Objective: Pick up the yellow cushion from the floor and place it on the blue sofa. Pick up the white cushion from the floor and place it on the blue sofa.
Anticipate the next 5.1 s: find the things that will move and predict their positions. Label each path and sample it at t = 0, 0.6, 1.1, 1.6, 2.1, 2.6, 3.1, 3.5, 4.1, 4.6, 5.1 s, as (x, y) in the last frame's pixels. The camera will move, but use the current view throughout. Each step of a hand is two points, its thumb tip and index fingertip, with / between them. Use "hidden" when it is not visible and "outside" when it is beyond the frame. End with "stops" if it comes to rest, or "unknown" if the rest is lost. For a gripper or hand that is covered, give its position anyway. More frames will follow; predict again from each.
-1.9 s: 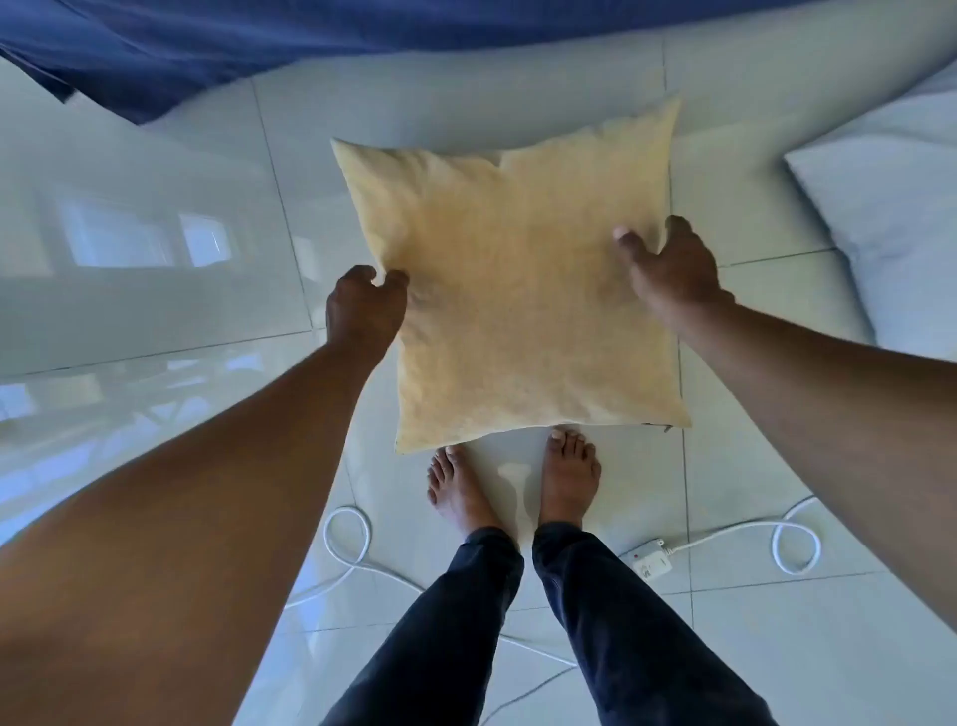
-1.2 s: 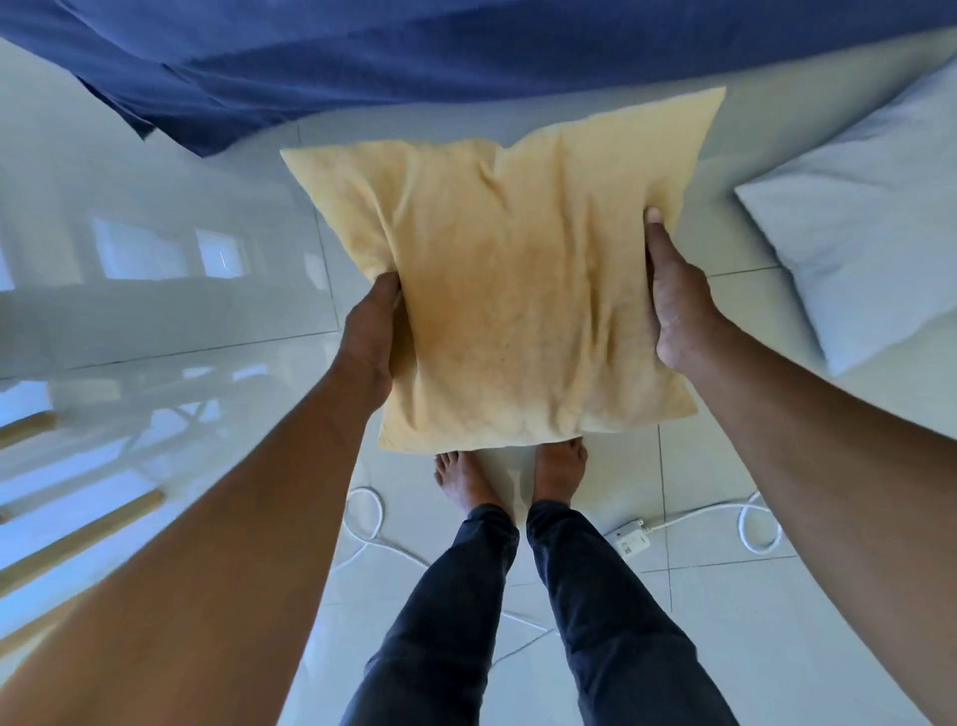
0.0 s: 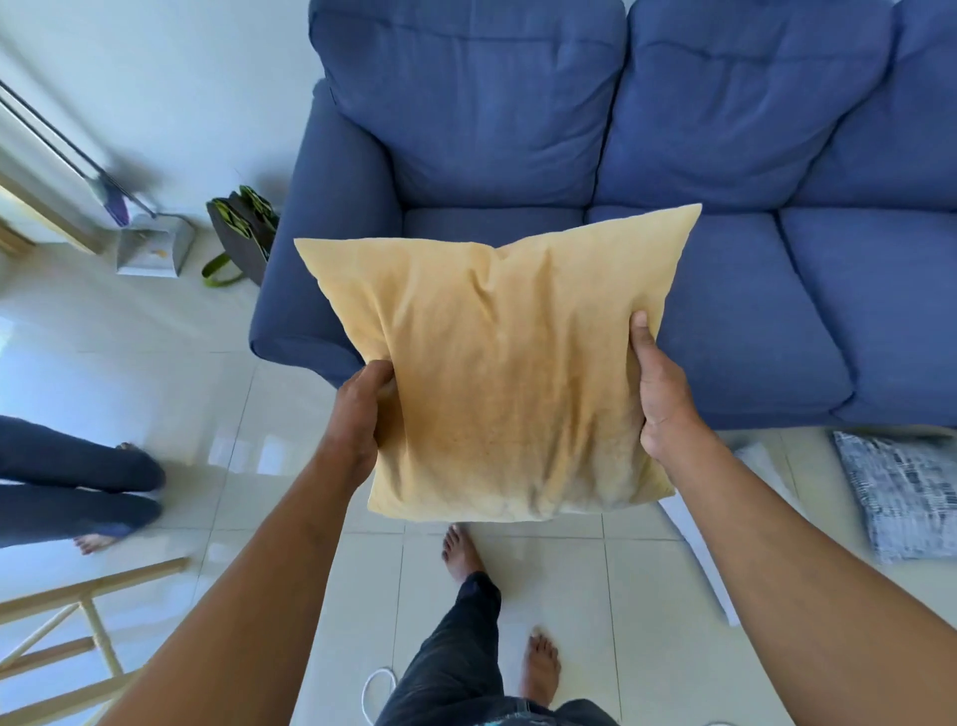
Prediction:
yellow cushion: (511, 371) (503, 286) (500, 230) (492, 221) (494, 221) (498, 213) (492, 203) (477, 206) stops
left hand: (396, 359)/(414, 370) (392, 201)/(407, 198) (426, 130)/(433, 120) (426, 136)/(429, 123) (423, 128)/(424, 122) (409, 80)/(403, 79) (399, 77)/(395, 86) (486, 125)/(476, 126) (685, 243)/(678, 219) (861, 405)/(869, 368) (910, 446)/(908, 421)
right hand: (630, 302)/(600, 329) (590, 149)/(571, 188) (583, 70)/(569, 110) (553, 84)/(553, 113) (553, 89)/(559, 112) (575, 83)/(574, 82) (575, 72)/(572, 81) (590, 129)/(607, 141) (749, 294)/(790, 302) (912, 469)/outside outside

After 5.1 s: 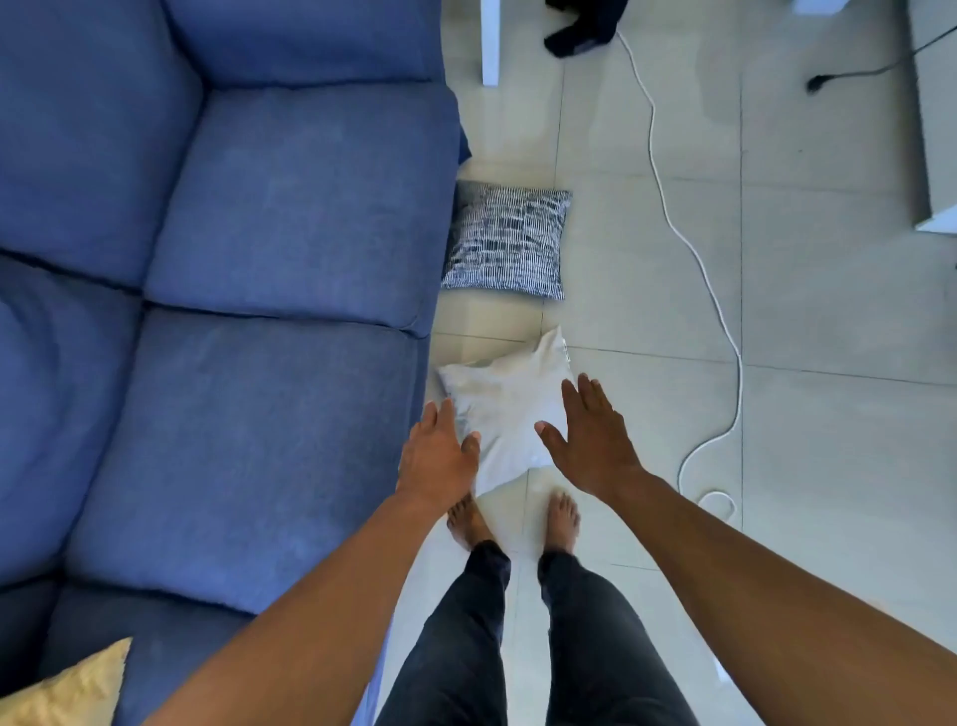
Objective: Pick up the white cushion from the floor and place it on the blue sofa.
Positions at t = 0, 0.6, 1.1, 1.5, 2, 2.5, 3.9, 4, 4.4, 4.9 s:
white cushion: (505, 407) (505, 407) (524, 401) (536, 392) (491, 347) (309, 369) (90, 439) (88, 441) (98, 440) (89, 452)
left hand: (471, 432)/(441, 398) (479, 390)/(459, 390) (491, 382)/(478, 399) (483, 376)/(479, 387) (395, 346)/(399, 353) (145, 434)/(171, 437) outside outside outside outside/(19, 487)
right hand: (543, 419)/(570, 380) (539, 384)/(553, 363) (544, 367)/(556, 382) (561, 343)/(568, 358) (535, 275)/(545, 294) (276, 274)/(296, 285) outside outside outside (50, 332)/(70, 289)

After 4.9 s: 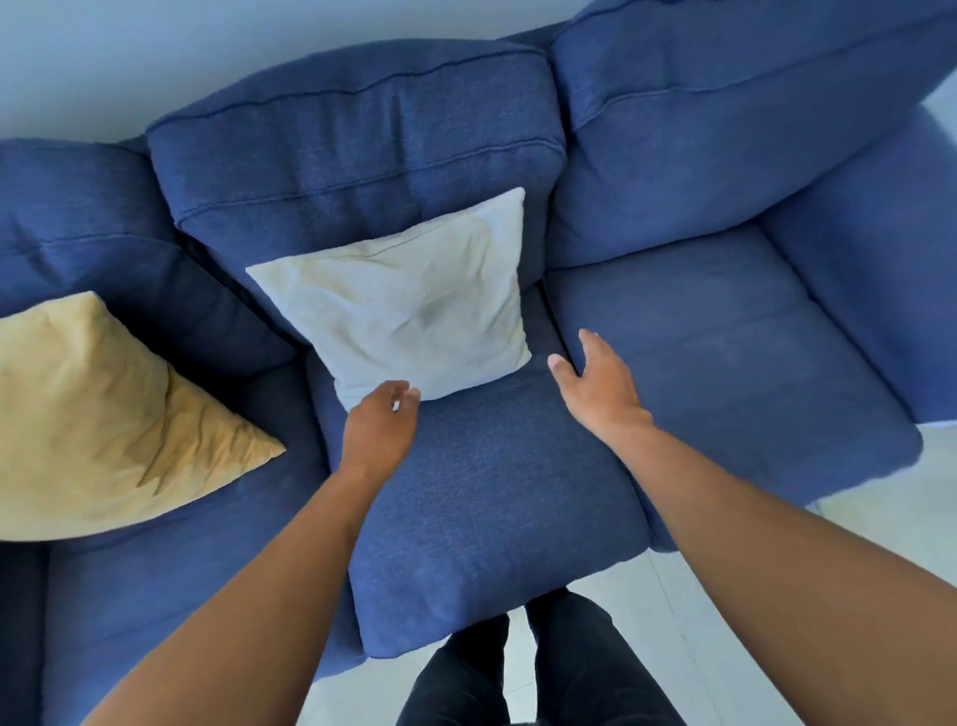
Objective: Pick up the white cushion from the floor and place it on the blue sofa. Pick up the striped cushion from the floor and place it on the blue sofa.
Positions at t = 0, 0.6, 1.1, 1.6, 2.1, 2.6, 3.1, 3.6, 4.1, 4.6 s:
black and white striped cushion: (796, 551) (796, 551) (796, 551) (796, 551) (796, 551) (784, 537) (869, 582) outside outside outside
left hand: (418, 390)/(414, 389) (748, 514)/(722, 454) outside/(954, 567) outside (836, 535)/(829, 503) (784, 495)/(753, 474) (866, 538)/(844, 527) outside outside (892, 279)/(872, 278)
right hand: (560, 361)/(591, 334) (823, 549)/(870, 521) outside outside (863, 587)/(886, 594) (817, 561)/(813, 579) (925, 605)/(925, 631) outside outside outside

